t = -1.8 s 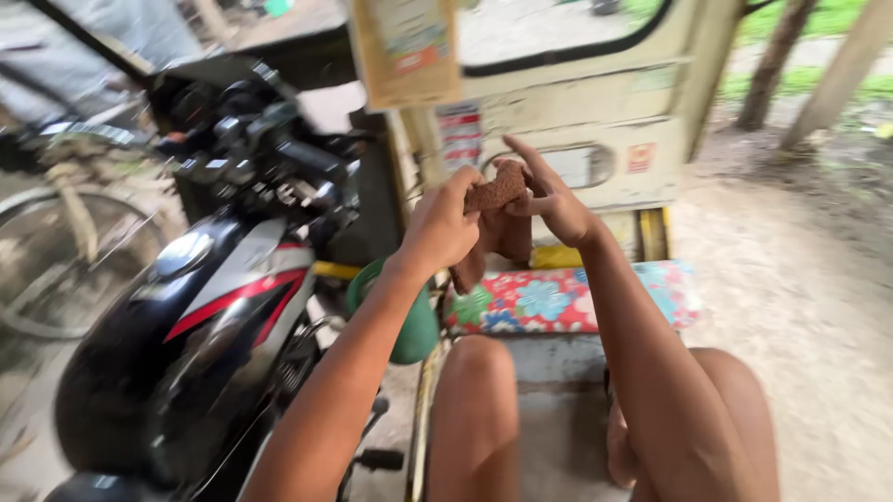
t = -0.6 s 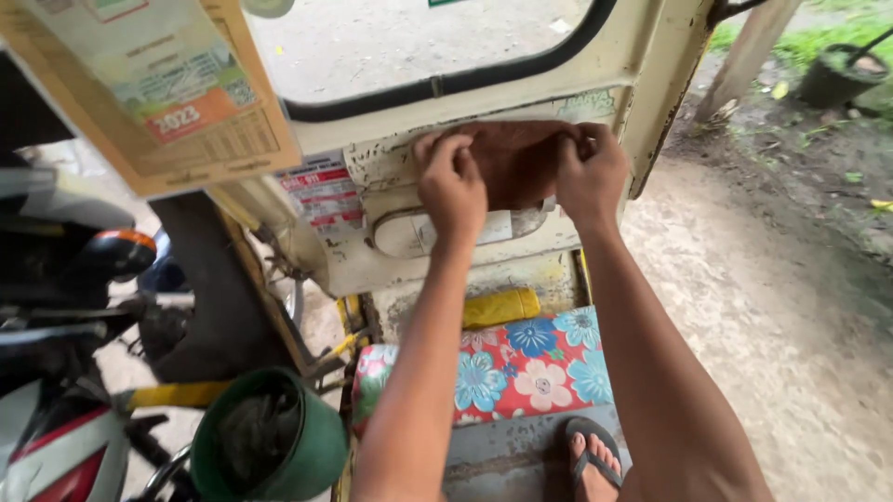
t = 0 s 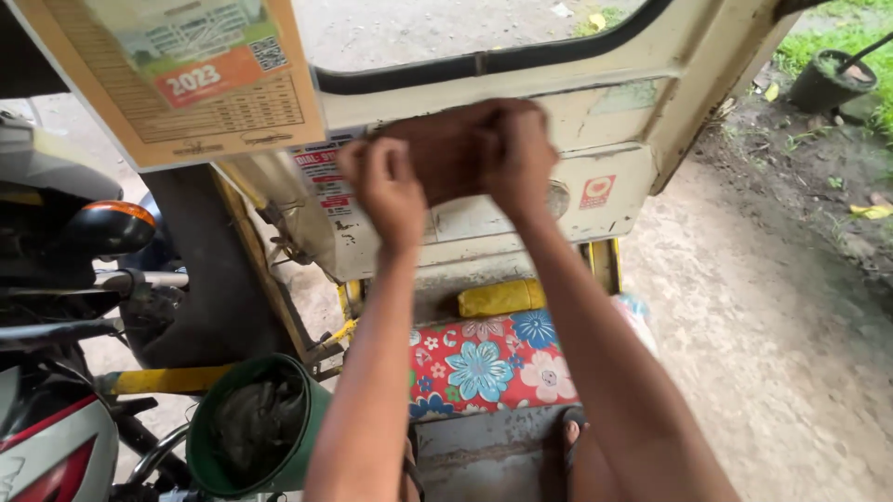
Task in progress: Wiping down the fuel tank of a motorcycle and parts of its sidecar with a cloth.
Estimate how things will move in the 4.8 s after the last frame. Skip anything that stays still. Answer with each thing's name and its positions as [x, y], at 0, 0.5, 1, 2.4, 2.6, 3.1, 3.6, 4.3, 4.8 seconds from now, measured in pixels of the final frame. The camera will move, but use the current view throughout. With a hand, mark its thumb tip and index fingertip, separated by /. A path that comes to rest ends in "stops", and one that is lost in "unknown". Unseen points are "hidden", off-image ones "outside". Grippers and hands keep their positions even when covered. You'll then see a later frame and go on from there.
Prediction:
brown cloth: [449, 151] [525, 142] [565, 145] [521, 169] [461, 185] [558, 176] [547, 178] [531, 180] [559, 178]
left hand: [403, 150]/[398, 151] [485, 140]/[477, 128] [532, 169]/[556, 124] [491, 199]/[508, 164] [435, 208]/[442, 177] [544, 193]/[554, 160] [533, 206]/[541, 166] [519, 186]/[521, 164] [538, 196]/[553, 163]
right hand: [488, 132]/[496, 121] [543, 134]/[558, 118] [584, 145]/[591, 132] [555, 189]/[551, 165] [486, 200]/[484, 182] [565, 184]/[565, 161] [559, 185]/[565, 159] [545, 190]/[542, 173] [572, 180]/[574, 163]

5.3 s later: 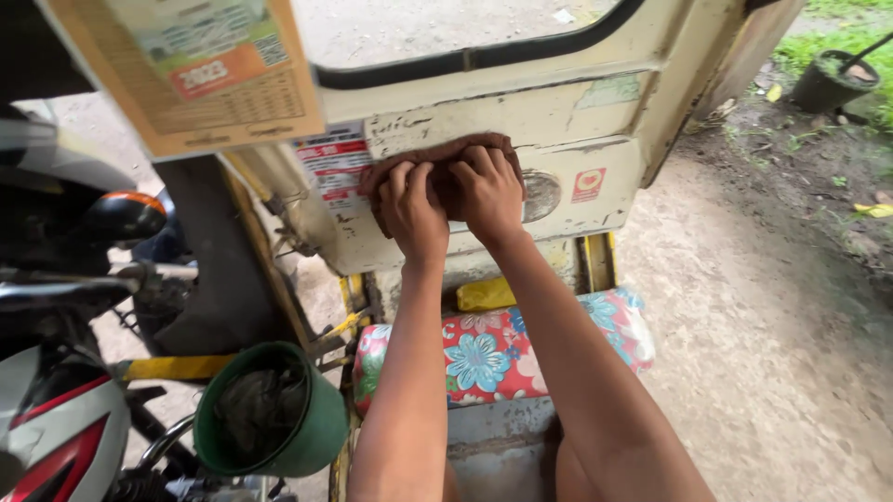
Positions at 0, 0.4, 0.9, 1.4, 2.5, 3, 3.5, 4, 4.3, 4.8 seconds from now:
brown cloth: [442, 179] [564, 160] [504, 166] [482, 172] [442, 178] [564, 158] [503, 167] [443, 179] [567, 159] [523, 162]
left hand: [427, 181]/[429, 163] [539, 164]/[554, 144] [483, 178]/[494, 156] [471, 183]/[468, 156] [426, 188]/[426, 166] [544, 178]/[553, 147] [486, 199]/[491, 160] [448, 185]/[435, 162] [559, 186]/[564, 145] [505, 196]/[510, 155]
right hand: [453, 181]/[455, 170] [578, 160]/[578, 149] [517, 165]/[516, 160] [492, 177]/[492, 165] [452, 191]/[452, 161] [575, 165]/[584, 138] [512, 191]/[518, 149] [460, 197]/[456, 157] [573, 181]/[582, 140] [525, 191]/[536, 146]

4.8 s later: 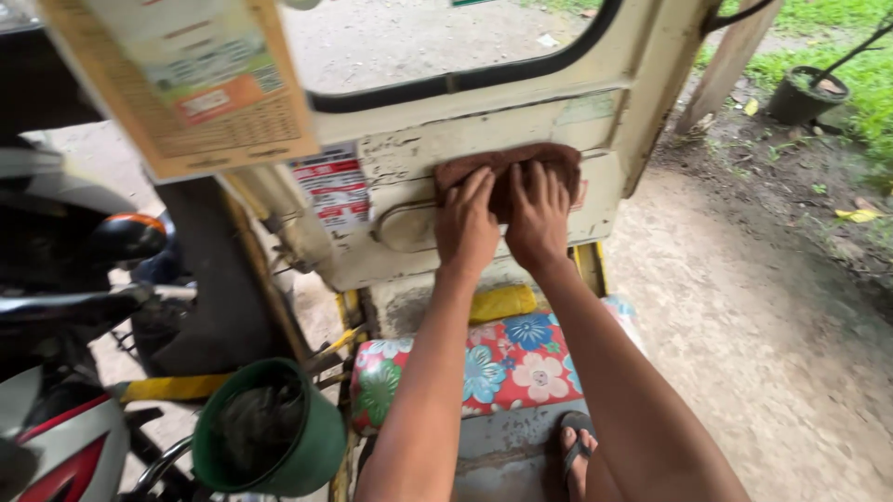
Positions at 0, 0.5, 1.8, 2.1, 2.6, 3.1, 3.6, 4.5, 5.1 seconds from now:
brown cloth: [505, 179] [424, 197] [431, 196] [521, 179] [495, 183] [443, 191] [542, 176] [539, 103] [535, 112]
left hand: [489, 212]/[492, 172] [426, 217]/[416, 185] [433, 208]/[427, 184] [517, 197]/[514, 168] [480, 213]/[482, 173] [443, 216]/[430, 182] [501, 173]/[481, 142] [505, 127]/[481, 79] [509, 140]/[495, 94]
right hand: [508, 206]/[517, 163] [441, 220]/[437, 181] [440, 222]/[439, 185] [528, 208]/[529, 168] [497, 214]/[501, 172] [467, 217]/[462, 176] [576, 167]/[586, 129] [575, 114]/[585, 67] [563, 116]/[569, 82]

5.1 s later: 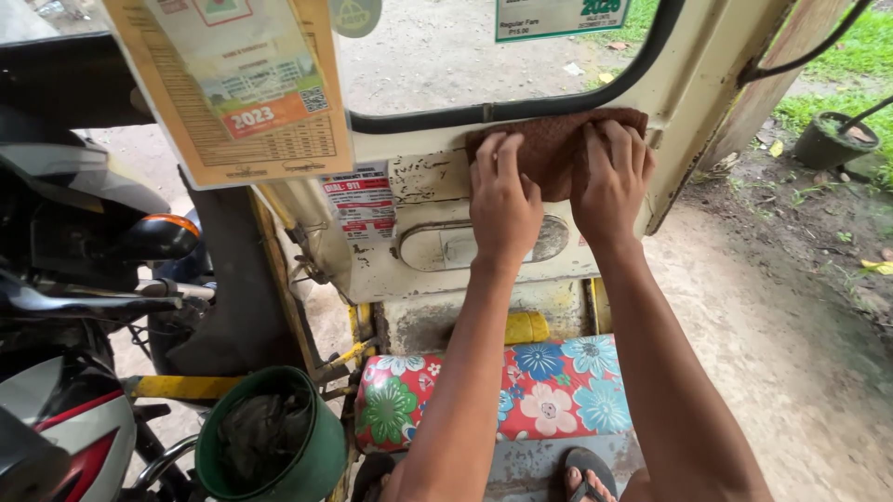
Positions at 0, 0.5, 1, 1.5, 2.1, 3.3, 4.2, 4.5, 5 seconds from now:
brown cloth: [553, 152] [449, 169] [511, 160] [568, 151] [452, 167] [444, 170] [421, 172] [406, 175] [587, 154]
left hand: [525, 178]/[514, 132] [434, 190]/[415, 148] [500, 188]/[474, 133] [532, 210]/[541, 136] [455, 189]/[421, 146] [448, 192]/[412, 149] [400, 207]/[394, 151] [413, 209]/[372, 153] [557, 205]/[555, 135]
right hand: [581, 157]/[589, 125] [482, 173]/[475, 141] [537, 168]/[537, 134] [583, 171]/[594, 126] [482, 186]/[482, 141] [469, 192]/[469, 143] [454, 194]/[455, 142] [436, 197]/[429, 148] [605, 182]/[621, 126]

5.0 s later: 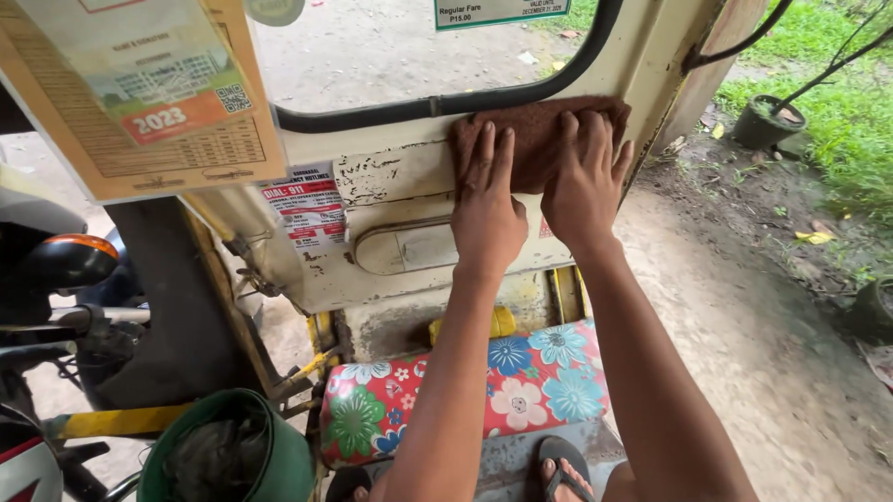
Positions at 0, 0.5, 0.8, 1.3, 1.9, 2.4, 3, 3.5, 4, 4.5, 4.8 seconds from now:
brown cloth: [539, 145] [363, 174] [387, 171] [543, 143] [360, 180] [528, 151] [390, 170] [419, 167] [524, 149] [342, 179] [428, 170]
left hand: [511, 199]/[505, 127] [349, 206]/[325, 154] [392, 200]/[346, 148] [515, 196]/[513, 127] [357, 201]/[318, 163] [505, 198]/[501, 125] [375, 201]/[366, 154] [418, 192]/[396, 144] [494, 191]/[509, 125] [337, 214]/[312, 156] [425, 198]/[403, 147]
right hand: [558, 172]/[570, 116] [395, 193]/[395, 142] [424, 191]/[410, 141] [563, 173]/[572, 117] [377, 196]/[367, 151] [549, 168]/[548, 119] [405, 190]/[419, 139] [452, 185]/[448, 140] [540, 169]/[548, 123] [351, 207]/[357, 151] [456, 188]/[453, 138]

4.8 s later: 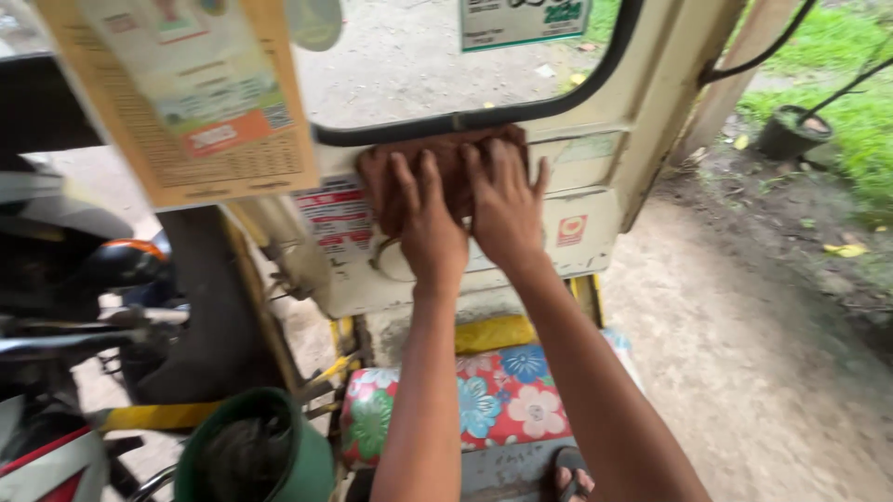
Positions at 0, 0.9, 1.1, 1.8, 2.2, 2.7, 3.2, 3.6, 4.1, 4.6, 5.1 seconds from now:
brown cloth: [446, 174] [371, 185] [368, 186] [557, 156] [426, 172] [425, 177] [546, 158] [393, 182] [441, 176] [557, 158] [380, 186]
left hand: [444, 201]/[423, 152] [372, 216]/[342, 164] [371, 214]/[333, 164] [526, 201]/[532, 134] [411, 206]/[400, 157] [426, 200]/[395, 152] [526, 192]/[528, 136] [368, 207]/[358, 160] [445, 199]/[413, 151] [527, 199]/[534, 133] [366, 205]/[349, 163]
right hand: [474, 192]/[471, 144] [392, 205]/[395, 155] [388, 206]/[380, 158] [558, 175]/[580, 125] [448, 189]/[455, 144] [467, 189]/[449, 149] [558, 178]/[573, 131] [427, 195]/[415, 154] [475, 187]/[467, 148] [572, 169]/[581, 127] [402, 200]/[404, 154]

